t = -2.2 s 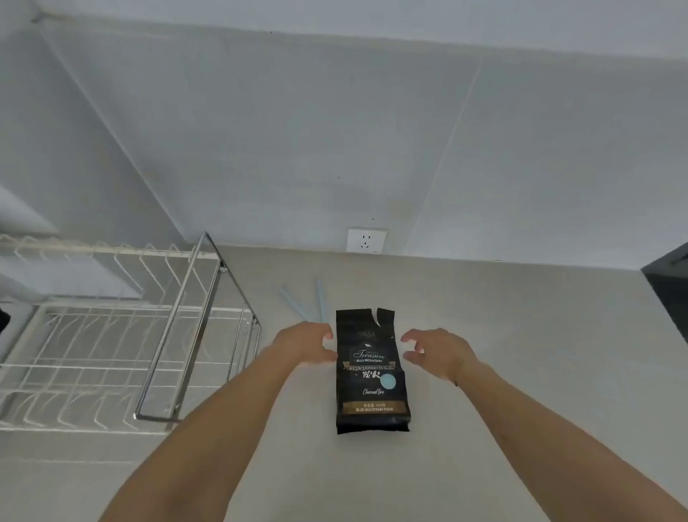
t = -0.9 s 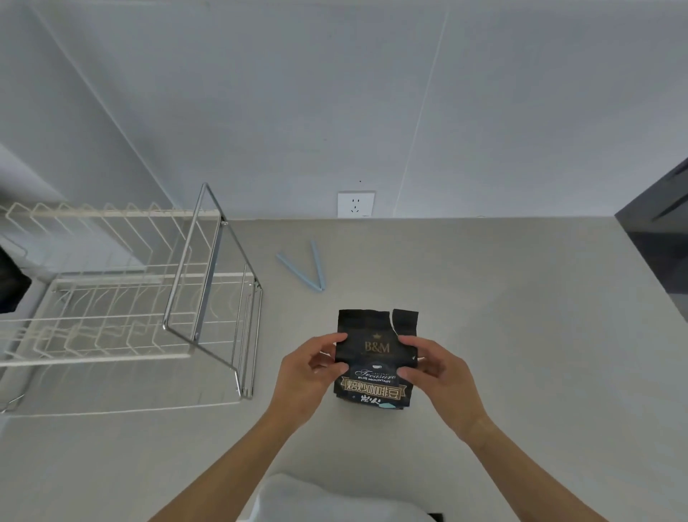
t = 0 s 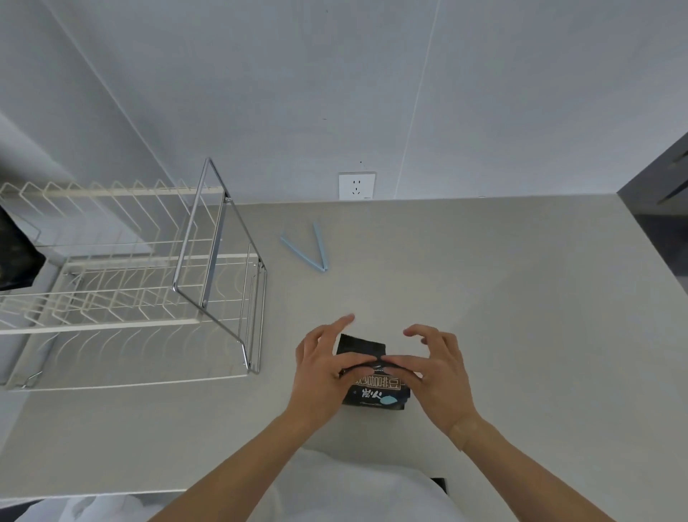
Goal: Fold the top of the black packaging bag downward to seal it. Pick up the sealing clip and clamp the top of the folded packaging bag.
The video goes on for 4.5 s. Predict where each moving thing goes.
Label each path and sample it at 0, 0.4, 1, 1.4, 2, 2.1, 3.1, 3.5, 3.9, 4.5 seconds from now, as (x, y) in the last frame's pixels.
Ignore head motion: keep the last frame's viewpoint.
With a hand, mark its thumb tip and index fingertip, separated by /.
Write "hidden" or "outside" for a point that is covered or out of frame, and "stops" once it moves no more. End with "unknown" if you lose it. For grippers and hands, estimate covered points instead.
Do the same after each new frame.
small black coffee bag: (375, 377) (380, 390) (372, 384) (372, 381) (371, 374) (368, 369) (365, 350) (365, 349) (367, 355) (368, 364)
light blue sealing clip: (312, 252) (312, 252) (312, 252) (312, 252) (312, 252) (312, 252) (309, 250) (322, 286) (341, 316) (366, 345)
left hand: (371, 363)/(374, 355) (377, 363)/(368, 366) (356, 359)/(327, 364) (334, 358)/(333, 358) (342, 361)/(344, 352) (340, 354)/(342, 346) (329, 270)/(314, 267) (312, 297)/(309, 298) (314, 336)/(315, 329) (340, 352)/(333, 335)
right hand: (390, 365)/(385, 357) (384, 368)/(380, 368) (387, 368)/(397, 372) (402, 363)/(397, 361) (390, 364)/(392, 354) (387, 357)/(389, 346) (383, 339)/(386, 335) (383, 341)/(388, 336) (386, 344)/(385, 339) (390, 353)/(382, 340)

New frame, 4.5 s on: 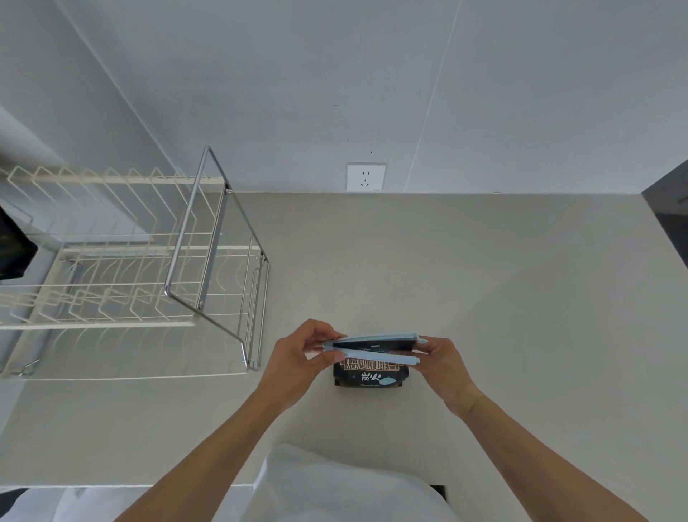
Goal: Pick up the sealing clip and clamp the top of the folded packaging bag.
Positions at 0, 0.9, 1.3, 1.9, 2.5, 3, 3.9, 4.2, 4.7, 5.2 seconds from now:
small black coffee bag: (371, 368) (382, 372) (384, 371) (392, 371) (388, 372) (394, 375) (394, 372) (374, 365) (359, 372) (359, 370)
light blue sealing clip: (370, 348) (393, 352) (393, 351) (399, 350) (399, 350) (413, 356) (411, 359) (377, 356) (345, 356) (351, 360)
left hand: (343, 356)/(336, 338) (381, 355)/(380, 339) (376, 353)/(375, 341) (397, 350)/(391, 342) (401, 350)/(400, 335) (390, 351)/(397, 348) (403, 346)/(404, 346) (354, 346)/(356, 328) (344, 350)/(347, 340) (339, 351)/(341, 345)
right hand: (395, 357)/(387, 343) (393, 362)/(396, 347) (403, 359)/(406, 342) (404, 355)/(405, 346) (402, 356)/(405, 344) (401, 359)/(403, 351) (402, 363)/(406, 357) (387, 354)/(385, 335) (349, 347)/(350, 345) (357, 349)/(356, 352)

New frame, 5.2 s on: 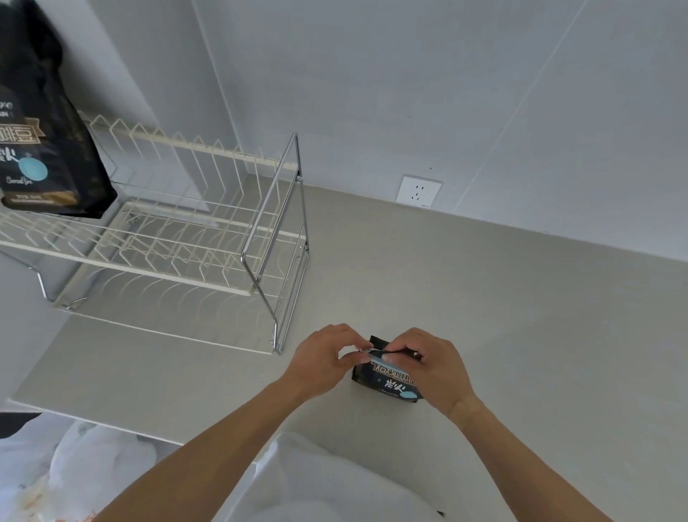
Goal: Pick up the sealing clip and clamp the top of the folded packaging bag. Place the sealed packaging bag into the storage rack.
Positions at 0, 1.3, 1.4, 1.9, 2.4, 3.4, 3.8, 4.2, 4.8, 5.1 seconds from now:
small black coffee bag: (385, 376) (382, 377) (384, 376) (410, 387) (403, 390) (391, 380) (391, 380) (426, 374) (322, 242) (164, 166)
light blue sealing clip: (385, 363) (376, 363) (376, 361) (439, 382) (429, 383) (395, 373) (398, 371) (436, 362) (343, 212) (175, 132)
left hand: (368, 352)/(371, 347) (370, 363)/(365, 354) (371, 364)/(367, 349) (418, 364)/(420, 355) (413, 370)/(412, 366) (362, 407)/(365, 343) (363, 396)/(364, 348) (384, 392)/(389, 328) (238, 273)/(242, 175) (105, 212)/(100, 116)
right hand: (387, 355)/(386, 357) (377, 350)/(375, 350) (385, 357)/(382, 349) (411, 381)/(418, 365) (407, 381)/(413, 375) (403, 419)/(422, 369) (404, 411)/(419, 369) (446, 411)/(463, 363) (344, 307)/(379, 234) (193, 238)/(229, 165)

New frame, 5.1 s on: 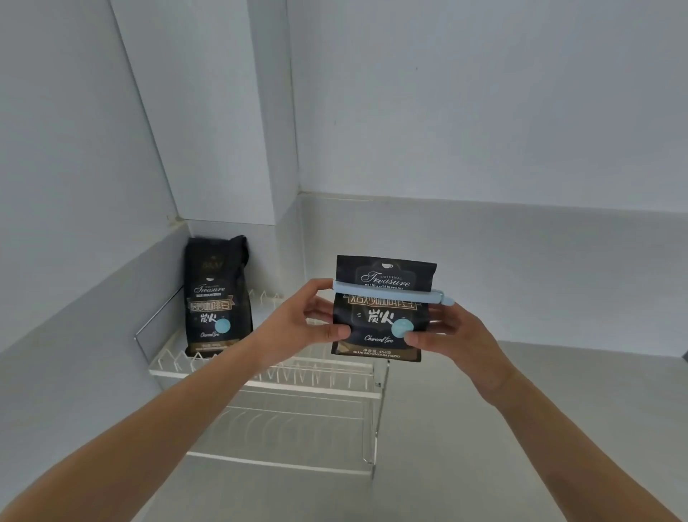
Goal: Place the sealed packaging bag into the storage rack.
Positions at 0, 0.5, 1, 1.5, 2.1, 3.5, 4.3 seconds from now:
small black coffee bag: (382, 309) (306, 312) (302, 330) (297, 329) (294, 317) (302, 318) (304, 316)
light blue sealing clip: (389, 294) (310, 300) (307, 321) (307, 320) (301, 308) (306, 309) (309, 308)
left hand: (347, 335)/(344, 290) (274, 333)/(277, 292) (274, 347)/(277, 313) (282, 315)/(289, 288) (284, 291)/(288, 291) (279, 327)/(295, 283) (285, 324)/(298, 276)
right hand: (407, 339)/(410, 306) (323, 339)/(333, 310) (318, 350)/(330, 324) (316, 350)/(328, 322) (309, 338)/(322, 314) (312, 334)/(325, 315) (316, 332)/(327, 317)

